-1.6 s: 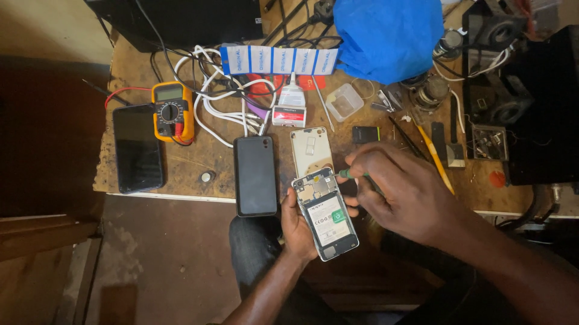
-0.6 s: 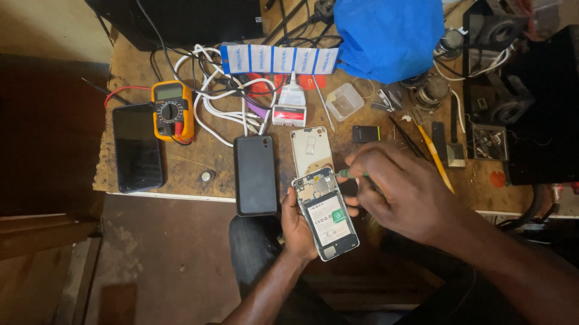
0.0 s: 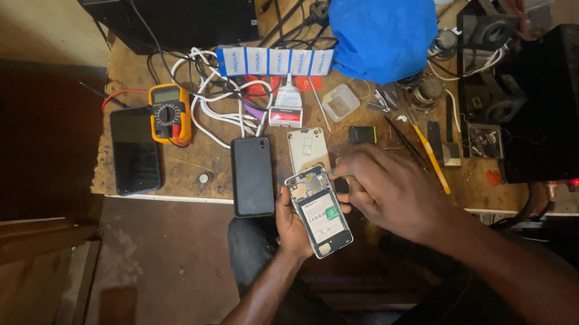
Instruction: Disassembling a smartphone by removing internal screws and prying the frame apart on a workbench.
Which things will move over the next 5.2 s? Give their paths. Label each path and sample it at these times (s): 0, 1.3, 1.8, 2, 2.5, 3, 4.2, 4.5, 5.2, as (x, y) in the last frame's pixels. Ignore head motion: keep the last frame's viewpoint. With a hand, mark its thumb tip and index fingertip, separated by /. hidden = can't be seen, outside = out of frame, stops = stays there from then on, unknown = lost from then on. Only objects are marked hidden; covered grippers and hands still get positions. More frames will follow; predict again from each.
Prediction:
right hand: (356, 184)/(343, 174) (355, 178)/(344, 171) (353, 172)/(345, 172) (345, 173)/(348, 166) (342, 182)/(340, 183) (354, 176)/(341, 175) (351, 175)/(342, 169) (349, 185)/(341, 175) (348, 182)/(344, 174)

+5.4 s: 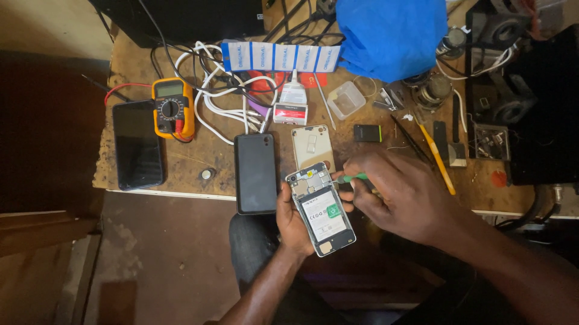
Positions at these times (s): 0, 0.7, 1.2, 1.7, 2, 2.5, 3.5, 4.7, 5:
green precision screwdriver: (354, 178) (345, 189) (339, 192) stops
left hand: (283, 185)/(340, 174) (287, 185)/(325, 166) (287, 188)/(323, 177) (289, 188)/(325, 176) (290, 187)/(329, 178) (291, 188)/(323, 178) (291, 187)/(325, 173) (287, 186)/(330, 171) (288, 186)/(324, 174)
right hand: (355, 180)/(352, 174) (344, 195)/(341, 189) (331, 194)/(341, 185) (327, 201)/(341, 189) (331, 200)/(338, 187) (347, 197)/(343, 195) (354, 197)/(341, 196) (346, 194)/(345, 195) (346, 194)/(343, 195)

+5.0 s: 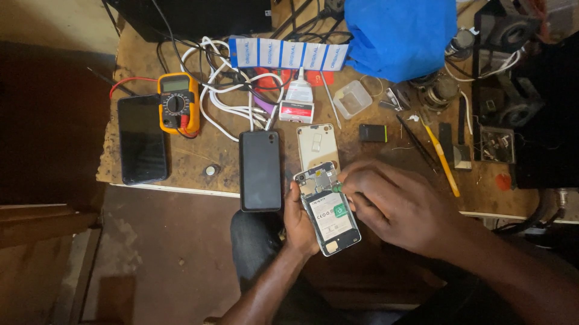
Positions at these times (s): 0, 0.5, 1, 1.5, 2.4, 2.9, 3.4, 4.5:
green precision screwdriver: (345, 189) (347, 187) (351, 161) (355, 164) (363, 174) (361, 176) (352, 183) (350, 180)
left hand: (292, 185)/(329, 173) (293, 184)/(340, 177) (288, 184)/(328, 161) (287, 183)/(332, 165) (287, 183)/(343, 174) (288, 183)/(344, 174) (290, 183)/(334, 172) (289, 183)/(343, 172)
right hand: (353, 194)/(351, 195) (359, 191)/(353, 193) (363, 171)/(353, 162) (367, 173)/(357, 164) (370, 182)/(361, 168) (369, 180)/(359, 170) (354, 177)/(358, 183) (364, 185)/(351, 181)

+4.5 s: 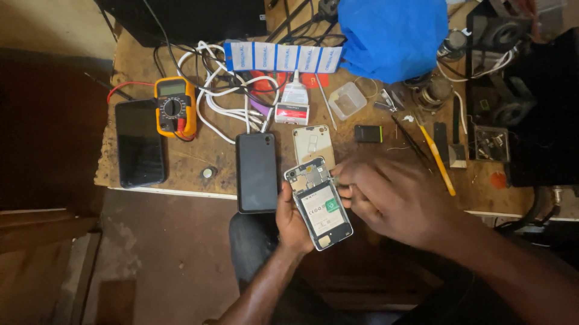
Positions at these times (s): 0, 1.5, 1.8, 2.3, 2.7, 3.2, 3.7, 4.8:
right hand: (358, 185)/(345, 181) (367, 187)/(349, 175) (364, 187)/(347, 184) (353, 179)/(351, 174) (359, 186)/(348, 182) (343, 184)/(351, 175) (369, 190)/(351, 192) (366, 185)/(344, 182)

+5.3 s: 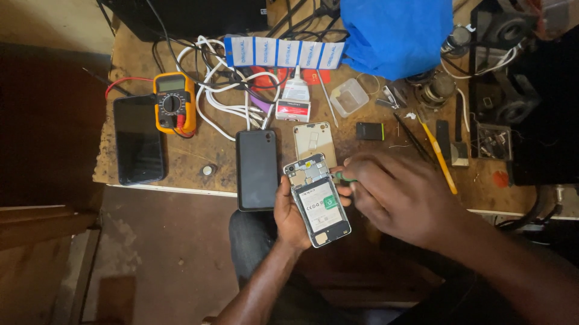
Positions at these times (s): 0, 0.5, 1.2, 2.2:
green precision screwdriver: (346, 178) (346, 179) (350, 154) (346, 183)
left hand: (283, 179)/(341, 170) (285, 179)/(342, 171) (281, 179)/(325, 160) (282, 178)/(334, 169)
right hand: (359, 184)/(348, 175) (350, 179)/(354, 181) (363, 167)/(355, 162) (351, 190)/(345, 192)

